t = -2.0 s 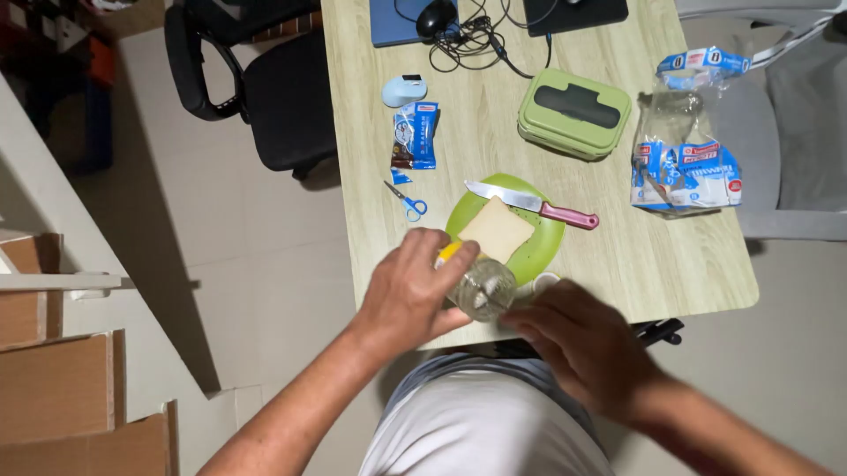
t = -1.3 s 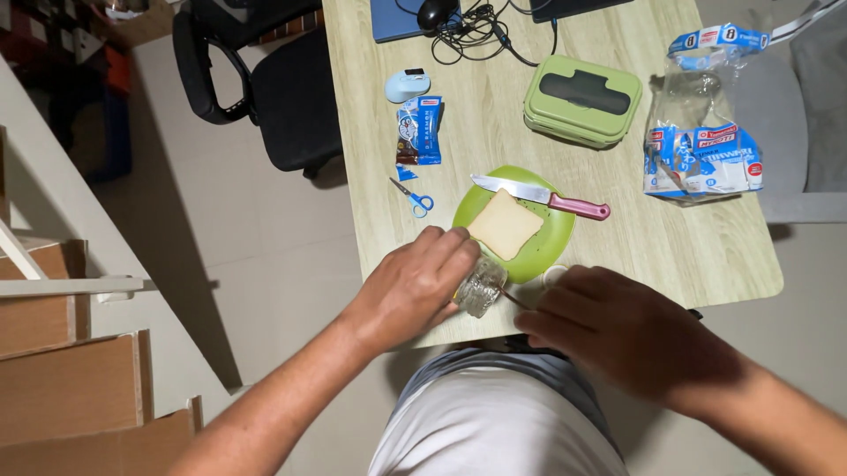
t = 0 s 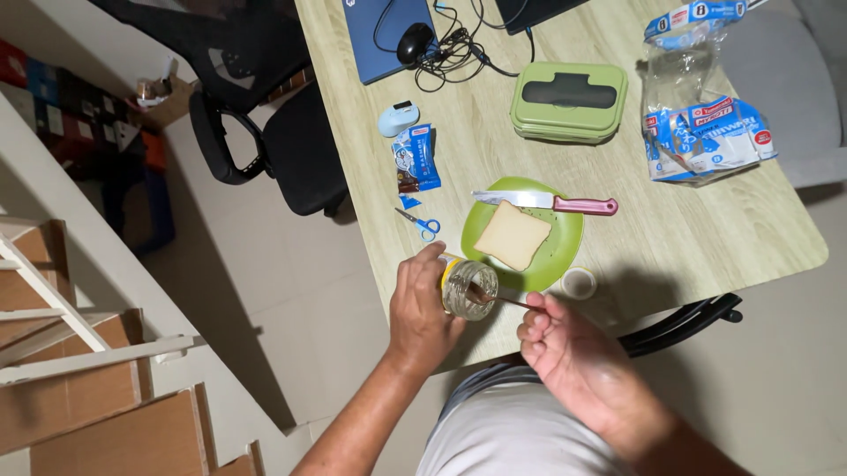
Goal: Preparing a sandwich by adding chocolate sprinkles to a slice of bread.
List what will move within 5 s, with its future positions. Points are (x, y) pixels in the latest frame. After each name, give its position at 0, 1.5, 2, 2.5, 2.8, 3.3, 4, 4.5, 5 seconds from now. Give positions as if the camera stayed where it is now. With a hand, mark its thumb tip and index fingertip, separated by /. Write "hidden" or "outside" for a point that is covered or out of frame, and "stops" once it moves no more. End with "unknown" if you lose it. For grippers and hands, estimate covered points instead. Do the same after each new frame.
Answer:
small glass jar with yellow label: (464, 287) (446, 269) (445, 268) (453, 273) (457, 287) (436, 278) (433, 272) stops
copper spoon: (507, 300) (489, 284) (485, 280) (491, 282) (504, 265) (566, 251) (543, 247) stops
left hand: (463, 302)/(443, 260) (448, 290)/(424, 247) (450, 285)/(421, 245) (473, 289)/(444, 249) (481, 316)/(461, 258) (458, 298)/(433, 248) (451, 281)/(419, 260) (478, 299)/(464, 282) (497, 255)/(483, 243)
right hand: (553, 295)/(538, 305) (537, 296)/(517, 293) (525, 292)/(508, 289) (542, 299)/(520, 300) (564, 295)/(535, 303) (650, 272)/(618, 259) (571, 266)/(557, 256) stops

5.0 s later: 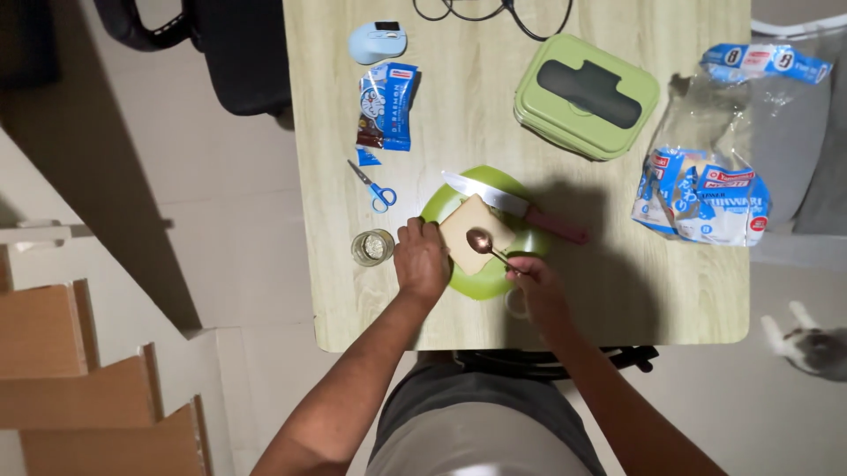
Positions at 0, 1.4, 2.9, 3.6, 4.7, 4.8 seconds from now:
small glass jar with yellow label: (372, 247) (372, 247) (372, 249) (417, 290) (433, 312) (435, 318)
copper spoon: (498, 255) (488, 261) (517, 248) (475, 303) (448, 324) (447, 335)
left hand: (445, 252)/(434, 234) (441, 235)/(449, 234) (392, 255)/(356, 235) (431, 315)/(413, 259) (416, 335)/(431, 273) (428, 340)/(433, 282)
right hand: (517, 276)/(512, 265) (504, 279)/(500, 269) (535, 296)/(527, 289) (507, 336)/(500, 314) (471, 373)/(468, 355) (473, 362)/(466, 350)

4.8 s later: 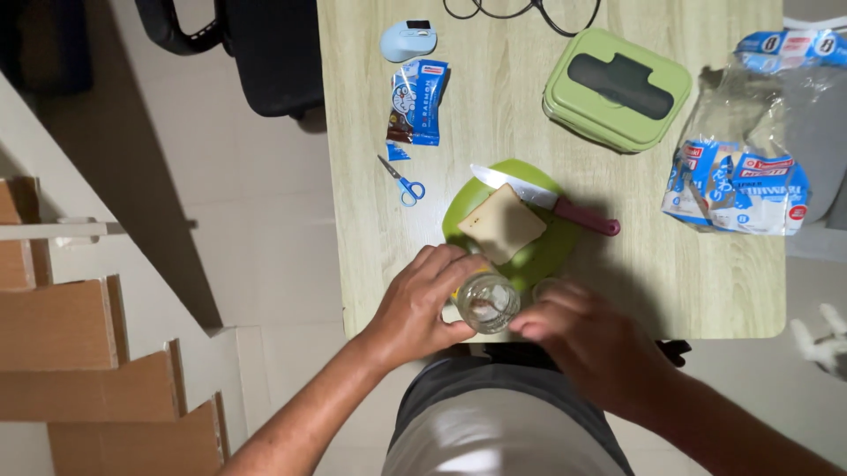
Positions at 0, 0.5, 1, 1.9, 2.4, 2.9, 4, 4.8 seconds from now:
small glass jar with yellow label: (484, 299) (486, 300) (476, 291) (481, 307) (454, 274) (408, 254) stops
copper spoon: (500, 313) (514, 307) (497, 299) (493, 318) (539, 279) (529, 236) (515, 235) (528, 234)
left hand: (477, 321)/(486, 263) (468, 323)/(490, 258) (460, 312)/(474, 250) (464, 337)/(491, 277) (448, 298)/(452, 243) (424, 269)/(391, 235) (489, 308)/(489, 272) (496, 296)/(496, 259)
right hand: (526, 340)/(521, 327) (529, 361)/(520, 333) (527, 312)/(518, 311) (513, 346)/(514, 338) (610, 271)/(584, 277) (554, 254)/(543, 243) (537, 248)/(533, 249) (551, 246)/(550, 239)

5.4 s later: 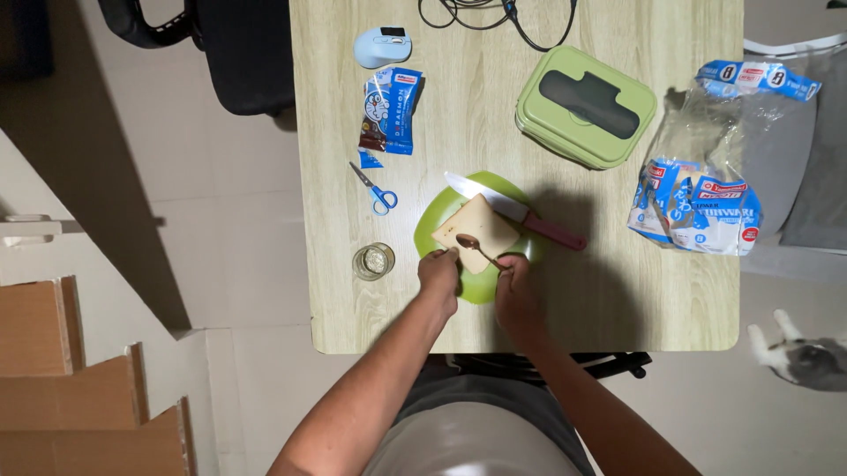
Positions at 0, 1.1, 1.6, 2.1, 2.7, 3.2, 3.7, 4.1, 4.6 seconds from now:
copper spoon: (486, 255) (493, 250) (492, 262) (493, 246) (498, 246) (506, 248) (530, 239) (509, 233) (504, 220)
slice of white bread: (475, 233) (485, 227) (482, 235) (474, 251) (473, 249) (473, 248) (441, 236) (412, 218) (407, 234)
left hand: (456, 249)/(457, 253) (458, 230)/(462, 238) (442, 240)/(451, 244) (442, 245)/(449, 250) (439, 246)/(444, 252) (437, 245)/(442, 253) (420, 229)/(426, 238) (362, 210)/(376, 214) (364, 225)/(379, 229)
right hand: (506, 272)/(503, 265) (507, 269)/(506, 261) (506, 282)/(506, 276) (503, 259)/(504, 257) (517, 257)/(518, 256) (517, 268)/(521, 265) (543, 259)/(547, 255) (522, 250)/(522, 246) (517, 232)/(518, 235)

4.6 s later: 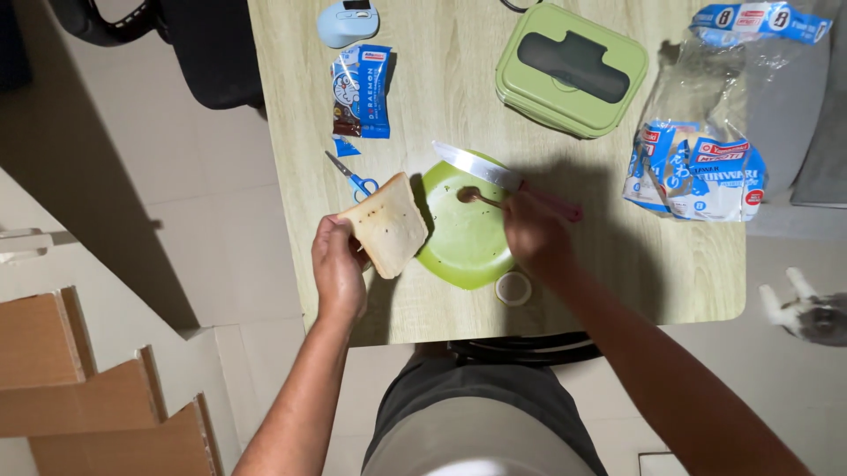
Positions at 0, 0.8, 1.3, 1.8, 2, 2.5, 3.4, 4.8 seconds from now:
copper spoon: (491, 201) (514, 213) (509, 229) (487, 235) (500, 231) (492, 240) (532, 247) hidden
slice of white bread: (386, 225) (443, 238) (443, 238) (463, 237) stops
blue chocolate sprinkles packet: (361, 91) (361, 91) (361, 91) (361, 91) (361, 91) (361, 91) (361, 103) (500, 256)
left hand: (341, 219)/(358, 222) (410, 227)/(418, 232) (409, 221)/(416, 231) (429, 221)/(434, 227) (432, 223)/(431, 227) (373, 152)/(365, 151) (331, 103)/(331, 102) (478, 268)/(478, 260)
right hand: (506, 213)/(507, 216) (524, 234)/(527, 230) (523, 246)/(527, 243) (505, 246)/(507, 244) (514, 248)/(517, 247) (510, 259)/(511, 245) (551, 265)/(559, 248) (492, 255)/(492, 250)

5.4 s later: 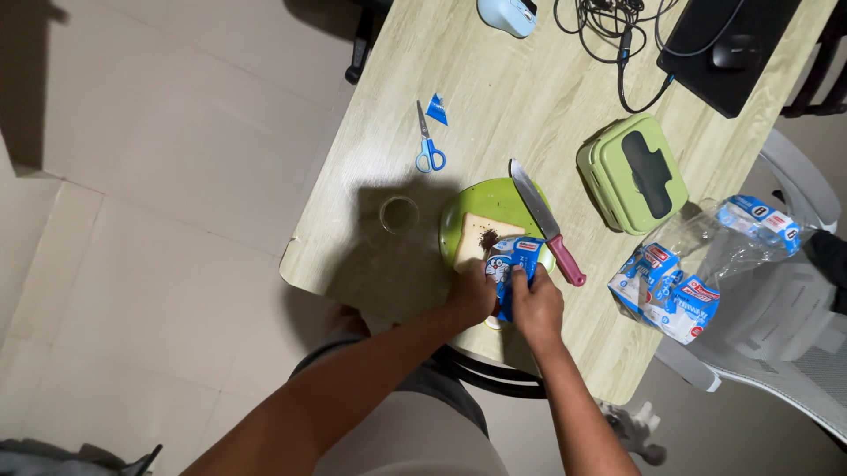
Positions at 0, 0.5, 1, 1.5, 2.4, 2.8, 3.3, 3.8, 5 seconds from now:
blue chocolate sprinkles packet: (512, 274) (520, 281) (518, 279) (503, 271) (518, 283) (516, 282) (515, 288) (524, 294) (469, 114)
left hand: (491, 276)/(486, 272) (499, 282)/(493, 275) (497, 279)/(494, 277) (484, 276)/(479, 267) (496, 284)/(495, 282) (497, 282)/(497, 272) (493, 288)/(492, 274) (513, 310)/(521, 282) (460, 94)/(459, 100)
right hand: (517, 268)/(522, 278) (528, 274)/(528, 282) (528, 273)/(529, 280) (513, 266)/(517, 262) (526, 280)/(524, 284) (523, 277)/(524, 282) (519, 289)/(510, 285) (526, 303)/(518, 286) (458, 265)/(492, 232)

